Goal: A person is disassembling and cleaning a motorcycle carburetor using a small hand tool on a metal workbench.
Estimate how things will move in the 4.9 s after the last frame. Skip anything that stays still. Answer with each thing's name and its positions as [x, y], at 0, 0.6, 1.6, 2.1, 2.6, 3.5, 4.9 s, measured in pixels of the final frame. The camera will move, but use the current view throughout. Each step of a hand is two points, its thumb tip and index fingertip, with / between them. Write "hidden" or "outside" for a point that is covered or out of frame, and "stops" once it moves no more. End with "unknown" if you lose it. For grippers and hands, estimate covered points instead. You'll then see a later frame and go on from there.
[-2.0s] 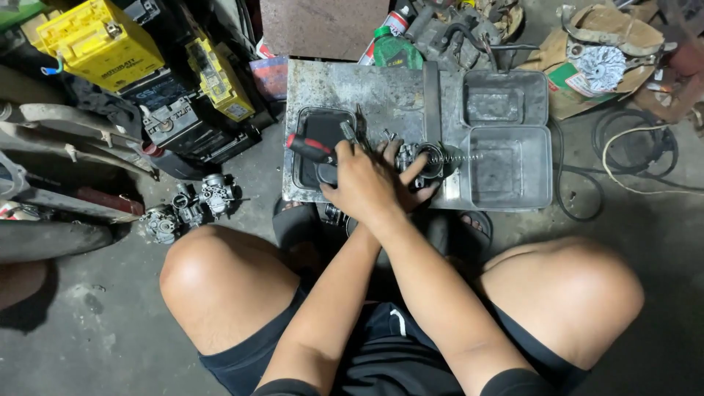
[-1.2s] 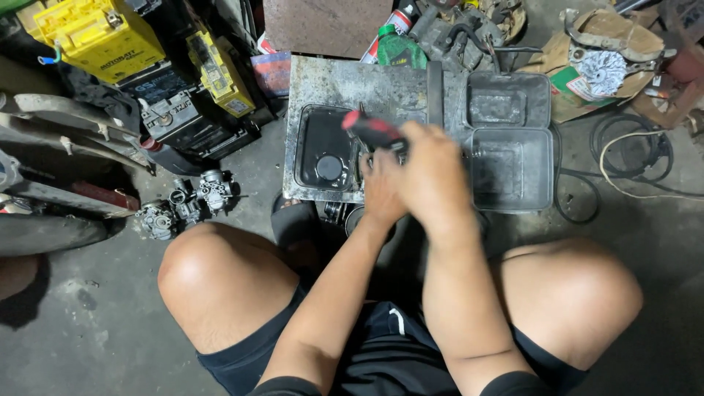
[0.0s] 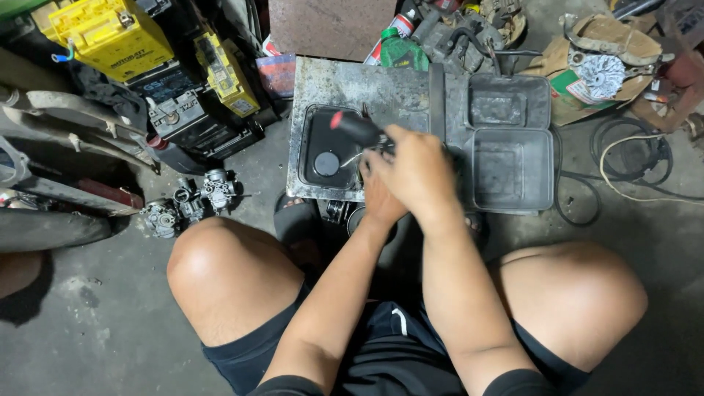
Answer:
metal carburetor body: hidden hidden [415, 165] [419, 158] [420, 158] [419, 157] [372, 147]
red and black screwdriver: [360, 129] [363, 123] [418, 149] [502, 124] [490, 146] [455, 128] [405, 118]
carburetor slide with rubber diaphragm: hidden hidden hidden [475, 152] [482, 179] hidden [481, 166]
left hand: [420, 186]/[409, 155] [418, 185]/[405, 150] [433, 179]/[399, 133] [431, 180]/[400, 131] [434, 180]/[400, 133] [435, 176]/[400, 134] [333, 111]/[354, 112]
right hand: [374, 154]/[390, 135] [362, 154]/[381, 137] [428, 165]/[436, 148] [497, 145]/[519, 134] [496, 167]/[502, 164] [455, 149]/[468, 142] [418, 164]/[426, 128]

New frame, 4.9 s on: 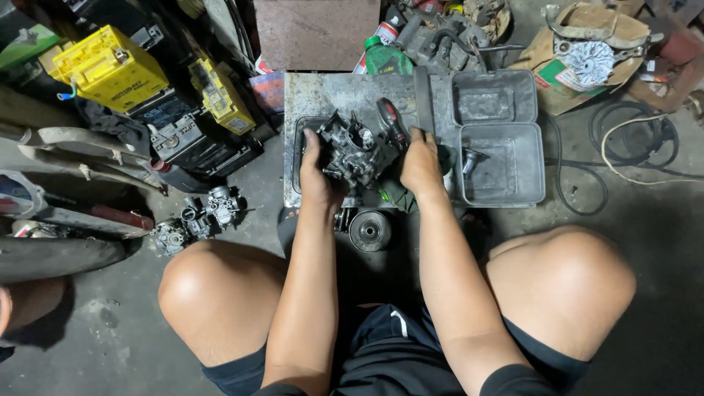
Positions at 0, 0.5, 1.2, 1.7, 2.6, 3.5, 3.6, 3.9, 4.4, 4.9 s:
metal carburetor body: [354, 152] [331, 155] [312, 158] [296, 159] [304, 159] [322, 200] [320, 201] [310, 203] [296, 200] [313, 203]
green-handled wire brush: hidden hidden hidden hidden hidden hidden hidden hidden [357, 133] [355, 169]
left hand: [312, 121]/[336, 120] [278, 137]/[325, 119] [247, 141]/[301, 119] [224, 151]/[271, 122] [243, 160]/[274, 118] [267, 174]/[320, 139] [265, 174]/[319, 139] [251, 181]/[310, 144] [238, 163]/[297, 137] [267, 161]/[330, 146]
right hand: [408, 164]/[413, 129] [372, 171]/[369, 163] [387, 185]/[379, 145] [361, 169]/[367, 147] [367, 165]/[361, 163] [350, 161]/[361, 158] [347, 163]/[359, 159] [349, 165]/[360, 158] [367, 144]/[362, 135] [363, 163]/[360, 164]

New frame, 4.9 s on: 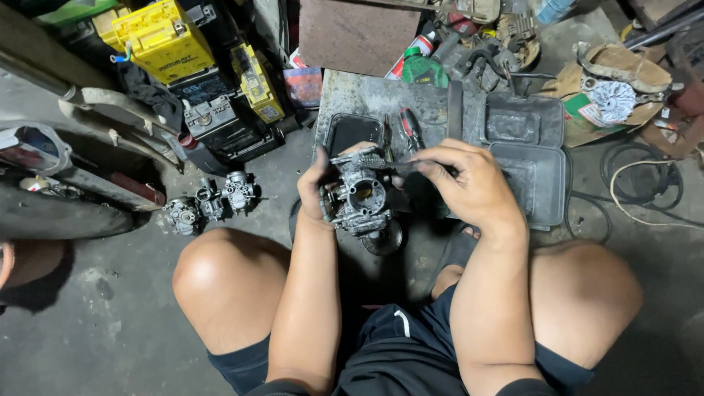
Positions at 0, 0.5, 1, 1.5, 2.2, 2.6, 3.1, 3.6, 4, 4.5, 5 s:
metal carburetor body: [357, 192] [367, 192] [371, 182] [366, 173] [348, 148] [350, 151] [362, 170] [367, 177] stops
green-handled wire brush: [405, 165] [411, 166] [405, 168] [398, 163] [386, 143] [386, 150] [402, 144] [405, 154] [399, 153] [405, 151] [399, 157]
left hand: [322, 145]/[380, 141] [333, 148]/[381, 146] [350, 144]/[370, 144] [343, 137]/[348, 139] [325, 122]/[322, 122] [327, 127]/[323, 125] [333, 124]/[357, 129] [341, 134]/[365, 138] [343, 128]/[351, 141] [350, 128]/[351, 138] [350, 126]/[351, 140]
right hand: [418, 159]/[412, 160] [428, 162]/[423, 165] [422, 167]/[418, 167] [419, 157]/[413, 157] [395, 171]/[388, 155] [398, 173]/[392, 154] [412, 139]/[415, 152] [415, 150]/[420, 155] stops

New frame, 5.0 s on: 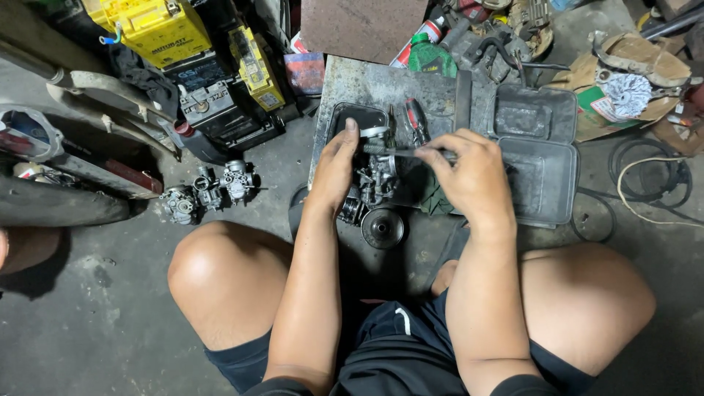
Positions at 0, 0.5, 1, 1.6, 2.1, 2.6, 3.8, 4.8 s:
metal carburetor body: [374, 168] [373, 167] [375, 166] [373, 174] [372, 179] [368, 182] [379, 175] [380, 170]
green-handled wire brush: [407, 153] [415, 146] [424, 143] [438, 142] [422, 154] [436, 148] [418, 159] [426, 150]
left hand: [357, 120]/[356, 133] [352, 122]/[351, 134] [357, 123]/[355, 135] [333, 128]/[375, 129] [327, 127]/[380, 132] [317, 132]/[385, 133] [352, 124]/[381, 133] [361, 127]/[366, 136]
right hand: [420, 147]/[428, 149] [430, 142]/[437, 148] [441, 140]/[448, 146] [449, 138]/[451, 147] [439, 146]/[439, 154] [449, 141]/[449, 151] [430, 155]/[435, 158] [444, 144]/[447, 148]

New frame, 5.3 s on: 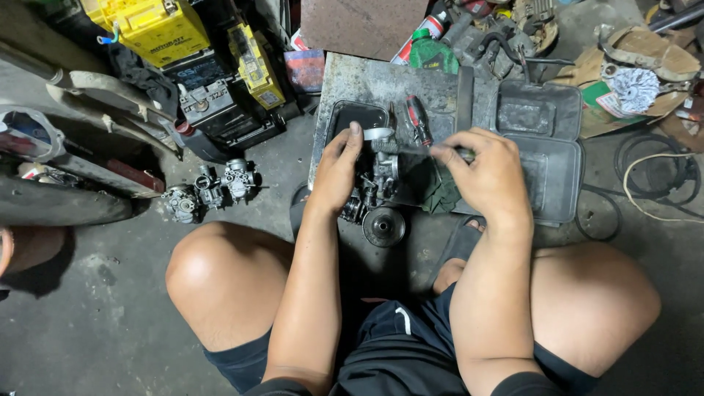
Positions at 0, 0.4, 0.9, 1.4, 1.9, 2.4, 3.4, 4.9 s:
metal carburetor body: [377, 169] [379, 168] [396, 171] [405, 167] [414, 168] [409, 168] [404, 166] [361, 137]
green-handled wire brush: [418, 151] [426, 135] [418, 122] [421, 122] [442, 111] [441, 107] [446, 106] [423, 137]
left hand: [360, 124]/[361, 135] [359, 122]/[363, 132] [395, 147]/[391, 130] [413, 188]/[396, 128] [400, 201]/[398, 133] [399, 209]/[399, 118] [407, 202]/[396, 122] [392, 151]/[345, 103]
right hand: [431, 151]/[436, 152] [433, 137]/[433, 142] [397, 168]/[418, 141] [413, 142]/[425, 138] [426, 134]/[430, 119] [424, 142]/[425, 119] [424, 142]/[426, 123] [427, 135]/[429, 137]

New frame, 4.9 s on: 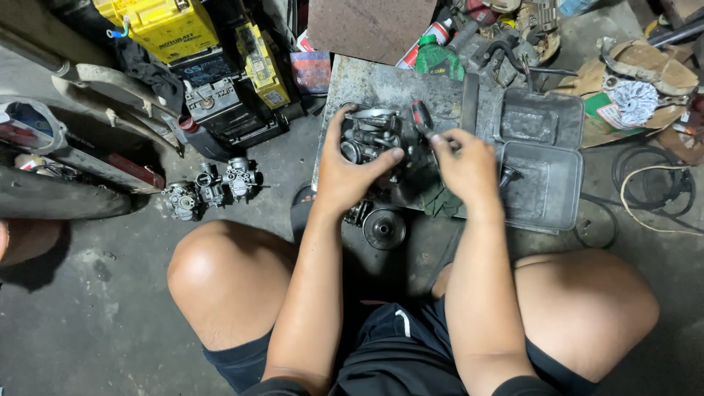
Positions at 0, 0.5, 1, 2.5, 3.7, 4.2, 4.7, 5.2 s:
metal carburetor body: [371, 140] [383, 152] [383, 154] [378, 142] [390, 147] [395, 147] [389, 144] [390, 144]
green-handled wire brush: [429, 141] [421, 150] [434, 149] [427, 144] [438, 152] [430, 154] [435, 151] [442, 154]
left hand: [401, 154]/[355, 105] [388, 149]/[375, 106] [390, 153]/[379, 110] [413, 154]/[354, 109] [420, 168]/[368, 112] stops
right hand: [434, 139]/[436, 142] [438, 146]/[438, 147] [451, 144]/[448, 145] [448, 146]/[448, 146] [454, 158]/[448, 159] [447, 159]/[443, 159] [457, 154]/[450, 152] [461, 160]/[457, 158]

